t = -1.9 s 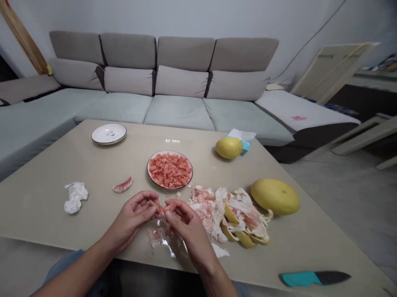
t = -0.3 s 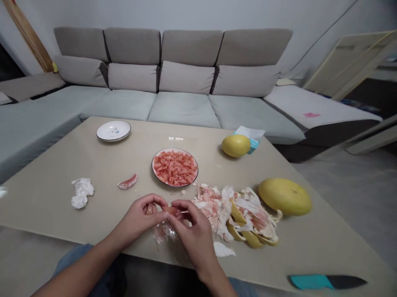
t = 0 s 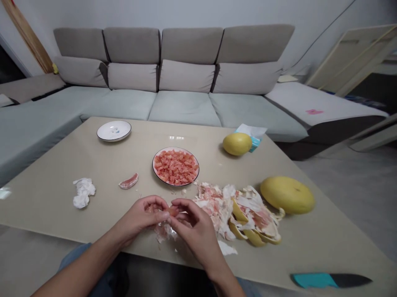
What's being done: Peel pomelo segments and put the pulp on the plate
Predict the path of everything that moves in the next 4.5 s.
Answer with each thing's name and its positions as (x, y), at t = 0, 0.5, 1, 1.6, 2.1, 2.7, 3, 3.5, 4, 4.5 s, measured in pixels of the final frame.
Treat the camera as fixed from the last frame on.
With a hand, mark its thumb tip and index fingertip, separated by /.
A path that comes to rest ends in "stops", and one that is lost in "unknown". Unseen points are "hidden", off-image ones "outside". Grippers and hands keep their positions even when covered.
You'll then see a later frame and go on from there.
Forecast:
small pink pomelo piece: (170, 211) (168, 211) (168, 212) (170, 214) (167, 204) (167, 203) (167, 203) (164, 204) (166, 201) (158, 194)
left hand: (170, 213)/(168, 210) (171, 214)/(168, 210) (170, 214)/(169, 210) (171, 214)/(170, 212) (166, 202)/(165, 200) (166, 203)/(166, 201) (167, 204)/(167, 195) (168, 204)/(170, 207) (163, 198)/(167, 197) (157, 192)/(159, 193)
right hand: (168, 216)/(171, 205) (171, 209)/(171, 208) (171, 210)/(171, 210) (174, 209)/(172, 210) (178, 204)/(174, 203) (175, 205)/(172, 202) (174, 204)/(172, 200) (183, 199)/(182, 195) (177, 201)/(179, 197) (177, 176)/(172, 170)

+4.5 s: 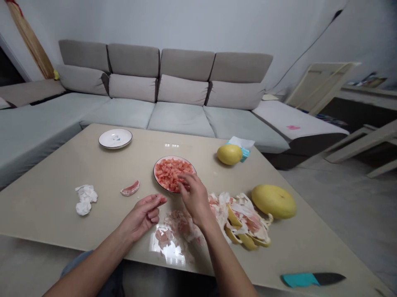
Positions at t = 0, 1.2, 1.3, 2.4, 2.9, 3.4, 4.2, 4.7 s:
small pink pomelo piece: (163, 200) (171, 208) (171, 207) hidden (177, 203) (175, 206) (163, 194) (156, 187)
left hand: (162, 198)/(163, 199) (171, 205)/(171, 207) (171, 205)/(171, 207) (178, 181)/(174, 175) (178, 204)/(178, 200) (177, 207)/(175, 205) (165, 183)/(163, 183) (162, 174)/(165, 179)
right hand: (180, 183)/(175, 177) (178, 211)/(171, 213) (179, 211)/(172, 213) (189, 199)/(186, 201) (183, 208)/(177, 207) (180, 209)/(176, 211) (179, 211)/(178, 212) (183, 211)/(178, 207)

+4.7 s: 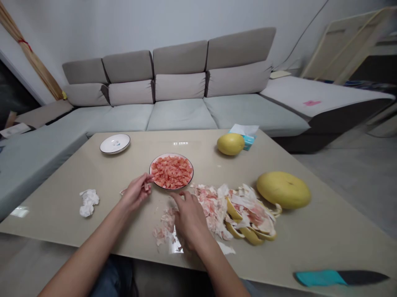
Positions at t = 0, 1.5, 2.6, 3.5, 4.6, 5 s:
small pink pomelo piece: (147, 186) (156, 206) (157, 209) (158, 207) (155, 204) (152, 200)
left hand: (151, 173)/(156, 177) (156, 204)/(155, 197) (158, 213)/(160, 203) (158, 211)/(160, 201) (153, 204)/(157, 197) (150, 199)/(152, 195)
right hand: (176, 208)/(171, 204) (160, 205)/(158, 209) (164, 213)/(160, 214) (168, 208)/(164, 212) (169, 204)/(166, 207) (171, 206)/(169, 208)

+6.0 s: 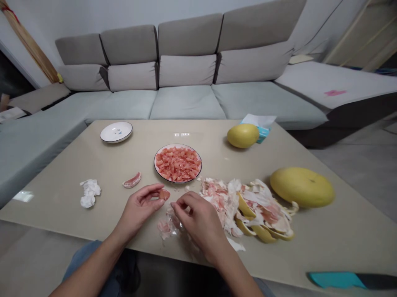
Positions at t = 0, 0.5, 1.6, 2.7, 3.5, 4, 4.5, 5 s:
small pink pomelo piece: (164, 195) (167, 199) (167, 206) (161, 197) (159, 196) (164, 202) stops
left hand: (164, 200)/(163, 186) (167, 204)/(171, 196) (167, 204)/(169, 202) (161, 196)/(159, 192) (162, 199)/(163, 185) (167, 206)/(169, 200) (167, 209)/(171, 204) (167, 207)/(165, 202)
right hand: (178, 203)/(176, 207) (175, 201)/(169, 199) (175, 207)/(172, 210) (165, 203)/(165, 194) (176, 201)/(171, 197) (172, 202)/(168, 200) (176, 204)/(172, 207) (174, 205)/(175, 209)

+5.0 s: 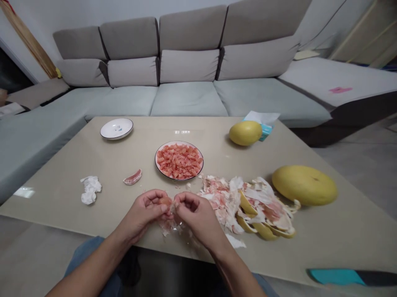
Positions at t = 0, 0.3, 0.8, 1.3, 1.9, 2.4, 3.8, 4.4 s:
left hand: (169, 204)/(167, 200) (168, 202)/(166, 196) (172, 206)/(167, 198) (169, 212)/(167, 204) (169, 207)/(165, 195) (168, 203)/(171, 190) (171, 208)/(170, 190) (166, 200)/(167, 188)
right hand: (176, 202)/(176, 206) (174, 200)/(171, 200) (173, 204)/(171, 206) (182, 199)/(180, 201) (173, 205)/(171, 205) (171, 205)/(168, 206) (170, 203)/(168, 209) (175, 204)/(174, 211)

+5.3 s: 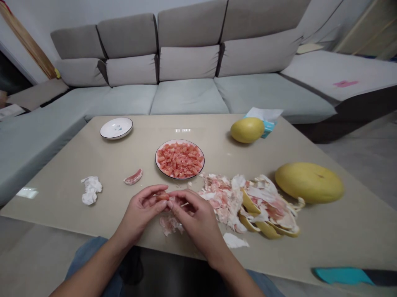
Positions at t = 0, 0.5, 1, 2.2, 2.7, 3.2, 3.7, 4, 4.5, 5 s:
small pink pomelo piece: (164, 196) (166, 202) (164, 196) (170, 203) (166, 199) stops
left hand: (168, 201)/(167, 188) (168, 199)/(169, 195) (167, 201)/(168, 188) (170, 204)/(171, 200) stops
right hand: (169, 201)/(169, 193) (176, 199)/(172, 203) (179, 203)/(171, 203) (178, 202)/(173, 205) (181, 204)/(175, 207) (176, 204)/(172, 205) (177, 205)/(173, 210) (177, 206)/(172, 211) (176, 208)/(172, 210) (183, 208)/(176, 210)

